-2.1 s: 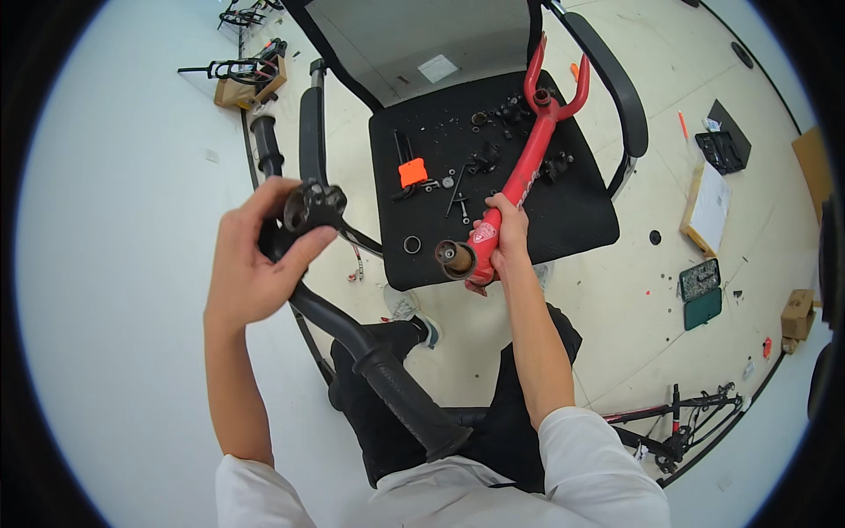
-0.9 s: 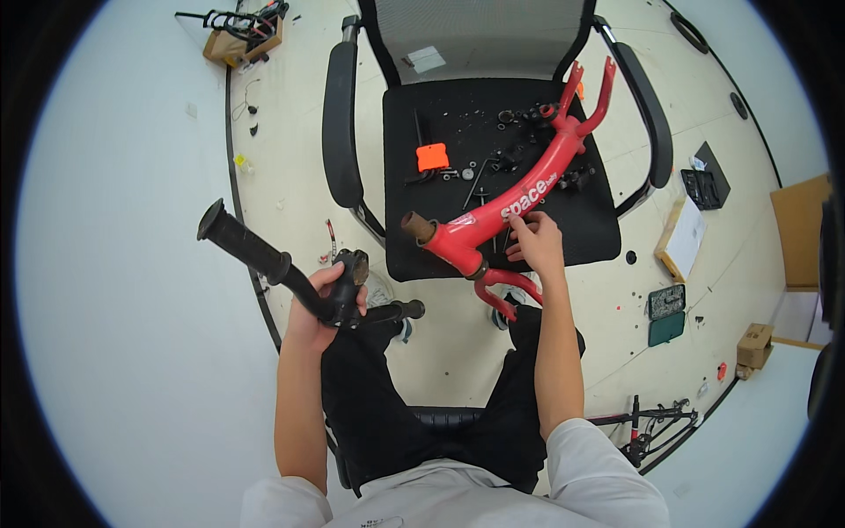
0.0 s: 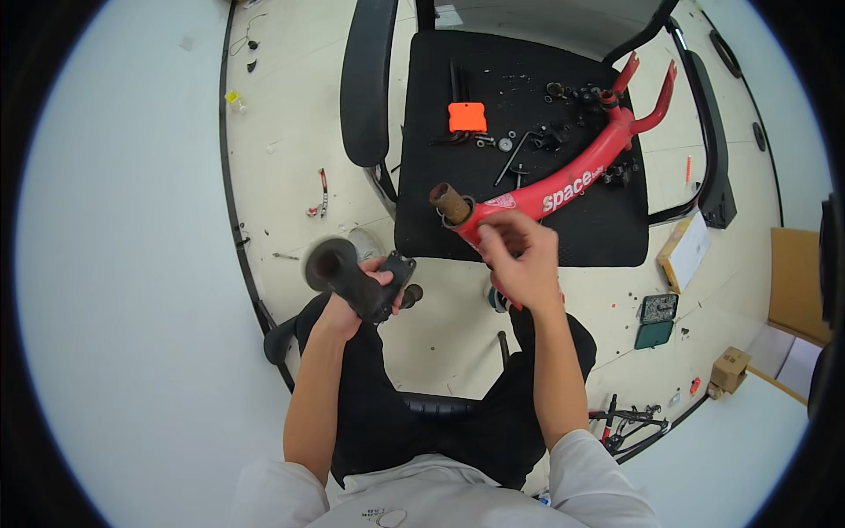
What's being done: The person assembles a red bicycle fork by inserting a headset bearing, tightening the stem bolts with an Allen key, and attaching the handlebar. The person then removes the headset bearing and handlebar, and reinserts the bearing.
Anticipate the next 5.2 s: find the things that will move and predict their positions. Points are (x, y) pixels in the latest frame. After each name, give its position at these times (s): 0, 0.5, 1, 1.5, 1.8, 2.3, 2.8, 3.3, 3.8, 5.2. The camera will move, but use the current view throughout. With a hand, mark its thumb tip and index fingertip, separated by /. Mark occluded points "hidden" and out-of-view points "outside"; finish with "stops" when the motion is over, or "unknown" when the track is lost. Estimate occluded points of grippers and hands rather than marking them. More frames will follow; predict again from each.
black handlebar with stem: (370, 293) (450, 337) (442, 335) (446, 337) (448, 340) (449, 336) (447, 338) (439, 332) (394, 300) (412, 315)
red bicycle fork: (499, 277) (499, 277) (499, 277) (499, 277) (499, 277) (499, 277) (499, 277) (520, 271) (509, 275) (457, 289)
thin metal headset ring: (448, 206) (448, 206) (448, 206) (447, 201) (446, 197) (445, 190) (453, 203) (475, 217) (471, 234) (491, 215)
black headset bearing cap: (459, 214) (459, 214) (459, 214) (459, 214) (459, 214) (459, 214) (459, 214) (477, 224) (475, 241) (492, 224)
left hand: (389, 272)/(401, 270) (461, 311)/(451, 313) (459, 319)/(445, 309) (467, 326)/(456, 314) (466, 329)/(458, 317) (466, 331)/(459, 319) (464, 331)/(458, 317) (459, 322)/(449, 307) (409, 266)/(407, 240) (423, 282)/(421, 260)
right hand: (486, 231)/(487, 228) (522, 178)/(520, 156) (479, 164)/(488, 149) (460, 208)/(455, 200) (439, 197)/(445, 176) (464, 210)/(451, 179) (467, 224)/(468, 192) (475, 241)/(484, 208) (471, 249)/(477, 219) (471, 209)/(487, 197)

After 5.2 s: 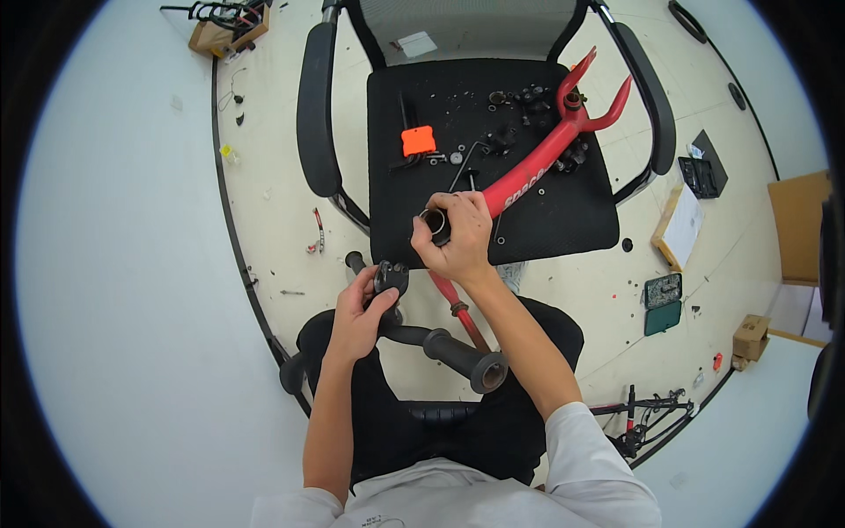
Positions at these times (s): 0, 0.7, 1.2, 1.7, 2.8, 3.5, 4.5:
black handlebar with stem: (389, 321) (363, 312) (352, 313) (335, 335) (418, 171) (493, 118) (475, 116)
red bicycle frame: (526, 174) (516, 174) (510, 180) stops
red bicycle fork: (457, 306) (457, 306) (457, 306) hidden (563, 327) (584, 316) (523, 309)
thin metal headset ring: (434, 220) (403, 209) (403, 210) (403, 210) (403, 210) hidden hidden
black headset bearing cap: (437, 228) (430, 215) (315, 207) stops
left hand: (393, 290)/(392, 272) (373, 286)/(366, 272) (364, 293)/(354, 275) (348, 312)/(340, 294) (420, 110)/(354, 98) (507, 100)/(479, 87) (492, 303)/(489, 308)
right hand: (421, 219)/(431, 206) (395, 225)/(414, 195) (469, 313)/(471, 314) (439, 304)/(445, 289) (584, 325)/(537, 320) (566, 311)/(557, 314) (506, 321)/(515, 312)

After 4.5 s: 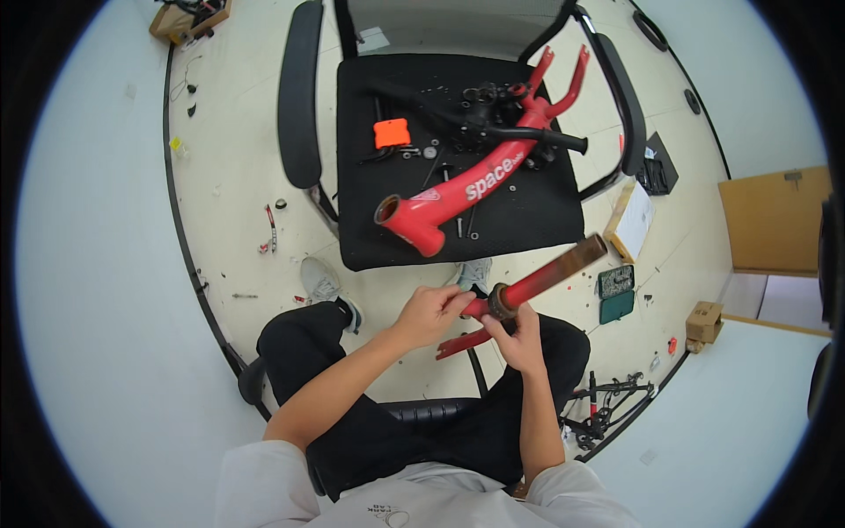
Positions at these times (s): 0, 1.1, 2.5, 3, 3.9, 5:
red bicycle frame: (485, 177) (482, 167) (479, 159) (479, 162) (477, 160) (493, 168)
red bicycle fork: (499, 304) (527, 319) (471, 252) (454, 240) (441, 236) (458, 262)
left hand: (468, 298)/(463, 303) (419, 193)/(407, 197) (413, 183)/(411, 195) (417, 186)/(411, 197) (429, 202)/(417, 187) (468, 244)/(452, 214)
right hand: (483, 316)/(489, 307) (520, 335)/(538, 330) (462, 269)/(494, 261) (440, 256)/(476, 247) (432, 251)/(454, 242) (465, 254)/(450, 230)

